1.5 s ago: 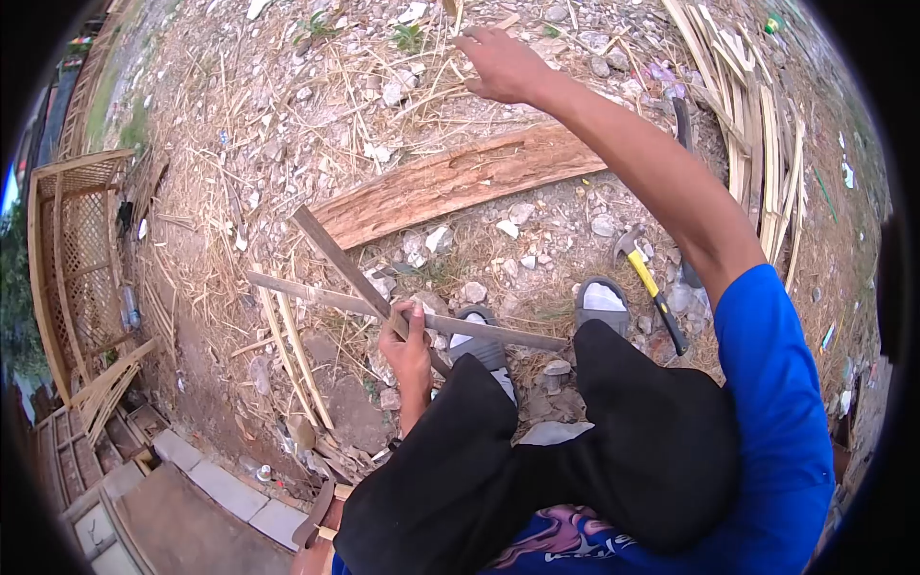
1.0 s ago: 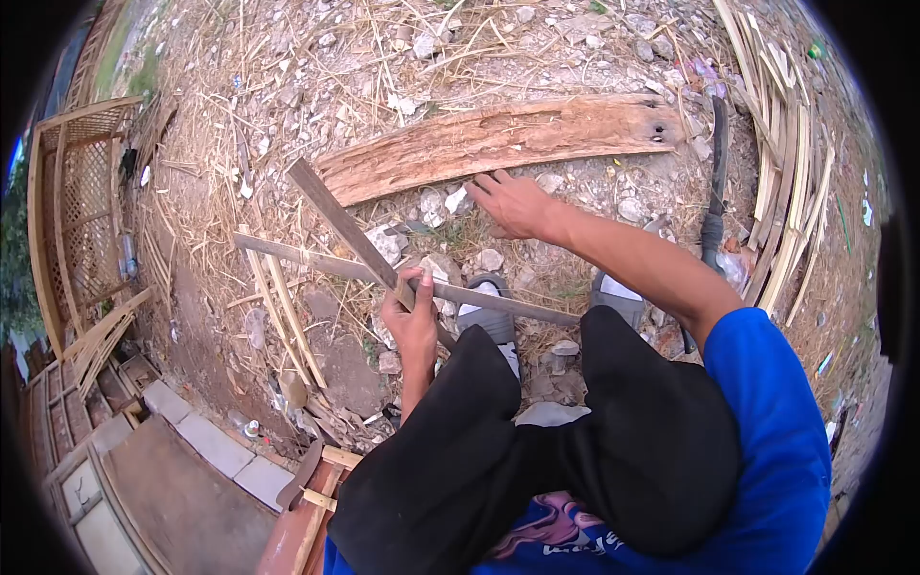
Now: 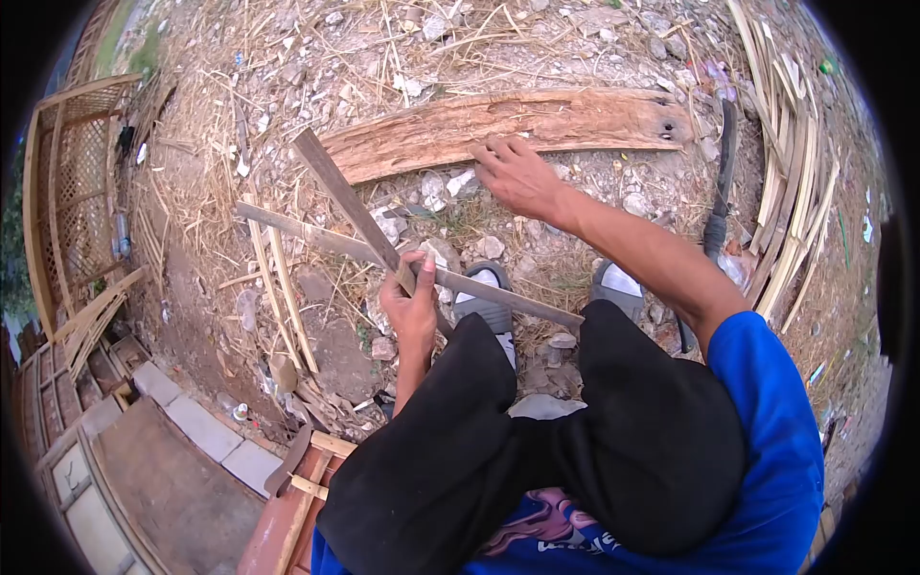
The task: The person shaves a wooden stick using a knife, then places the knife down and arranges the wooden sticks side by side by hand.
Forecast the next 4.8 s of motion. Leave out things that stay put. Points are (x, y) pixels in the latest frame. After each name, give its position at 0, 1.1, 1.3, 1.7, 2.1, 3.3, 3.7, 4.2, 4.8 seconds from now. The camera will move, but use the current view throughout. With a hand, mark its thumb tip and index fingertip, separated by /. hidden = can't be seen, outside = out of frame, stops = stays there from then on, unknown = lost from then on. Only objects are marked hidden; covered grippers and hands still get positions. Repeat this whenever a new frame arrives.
bamboo frame (grey crosspiece with two pale slats): (333, 241) (320, 247) (323, 245) (324, 247) (322, 247) (336, 241) (403, 149) (513, 91) (520, 121)
single pale bamboo slat: (368, 230) (355, 239) (356, 238) (361, 235) (363, 234) (376, 224) (484, 157) (410, 232) (437, 212)
small grey stone: hidden (448, 196) (430, 179) hidden hidden hidden hidden hidden hidden
left hand: (429, 260)/(422, 255) (421, 267)/(415, 263) (421, 267)/(415, 263) (425, 264)/(419, 260) (428, 264)/(420, 260) (431, 249)/(426, 245) (499, 189)/(490, 182) (427, 216)/(417, 199) (452, 206)/(445, 180)
right hand: (495, 183)/(481, 164) (460, 213)/(462, 210) (447, 192)/(449, 190) (457, 48)/(457, 18) (449, 141)/(442, 123) (552, 61)/(565, 38) (540, 251)/(538, 214) (624, 227)/(627, 201) (627, 230)/(629, 197)

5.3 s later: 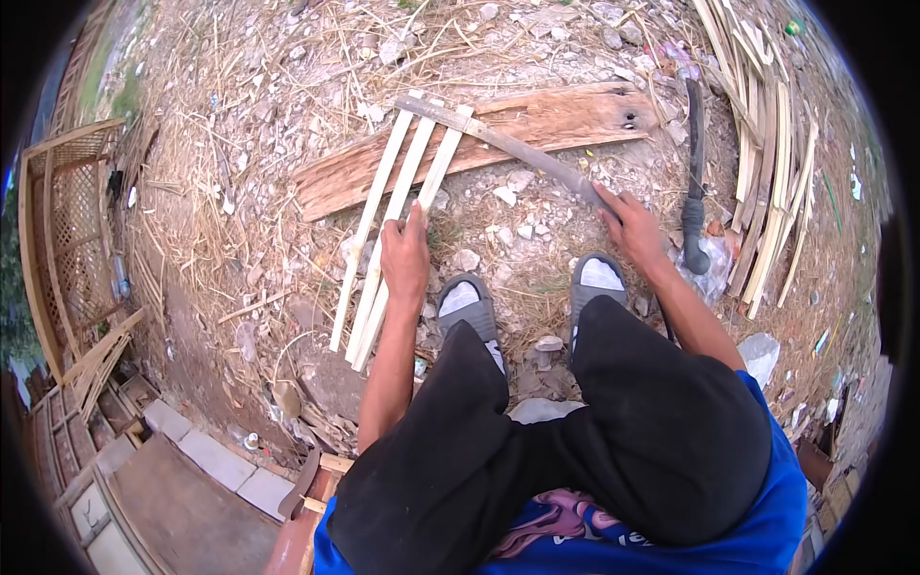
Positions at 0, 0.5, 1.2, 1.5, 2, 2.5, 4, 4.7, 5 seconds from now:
bamboo frame (grey crosspiece with two pale slats): (482, 131) (487, 120) (497, 127) (494, 125) (494, 125) (494, 125) (506, 111) stops
single pale bamboo slat: (413, 230) (431, 224) (435, 224) (434, 226) (436, 222) (435, 230) (446, 217) stops
left hand: (424, 228)/(417, 205) (436, 226)/(431, 204) (442, 226)/(434, 204) (442, 226)/(433, 204) (443, 226)/(435, 203) (445, 229)/(435, 207) (456, 217)/(447, 194) stops
right hand: (603, 215)/(597, 183) (616, 186)/(603, 156) (644, 248)/(653, 223) (651, 296)/(650, 289) (585, 147)/(583, 146) (610, 184)/(609, 169) (662, 196)/(640, 155) (660, 192)/(639, 151) (657, 196)/(646, 156)

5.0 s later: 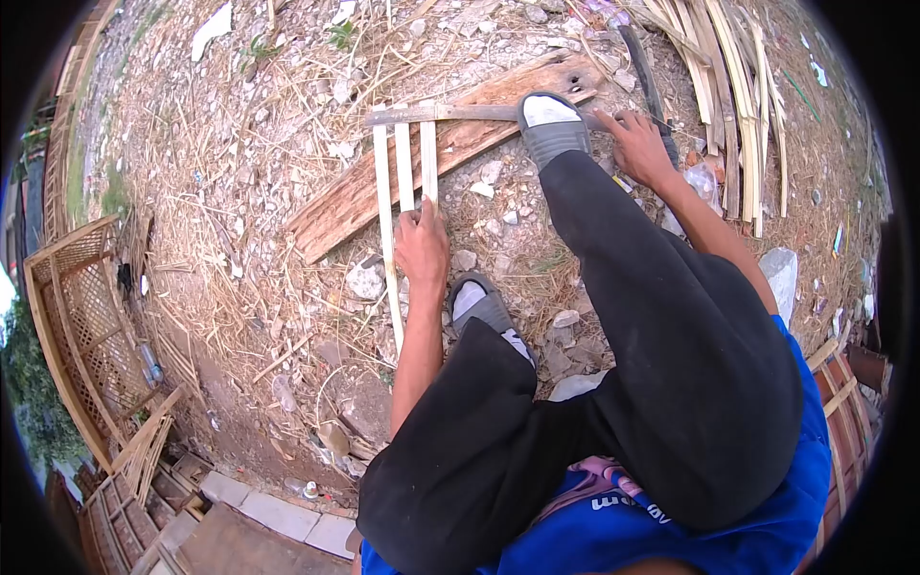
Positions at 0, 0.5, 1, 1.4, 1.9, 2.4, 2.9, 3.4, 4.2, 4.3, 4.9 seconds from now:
single pale bamboo slat: (430, 223) (429, 222) (432, 223) (433, 223) (431, 230) (434, 265) (439, 255) (436, 254) (436, 251) (436, 252) (432, 232)
left hand: (438, 219)/(427, 199) (439, 219)/(425, 199) (442, 219)/(426, 200) (443, 220)/(426, 200) (431, 239)/(406, 221) (436, 383)/(435, 388) (432, 375)/(433, 368) (431, 375)/(425, 370) (431, 374)/(426, 372) (430, 375)/(426, 371) (383, 376)/(382, 369)
right hand: (622, 144)/(597, 110) (616, 200)/(617, 172) (615, 201)/(615, 179) (547, 127)/(544, 120) (529, 110)/(531, 113) (530, 110)/(534, 112) (528, 108)/(532, 108) (524, 108)/(528, 109) (523, 108)/(528, 108) (523, 109)/(528, 110) (570, 144)/(575, 138)

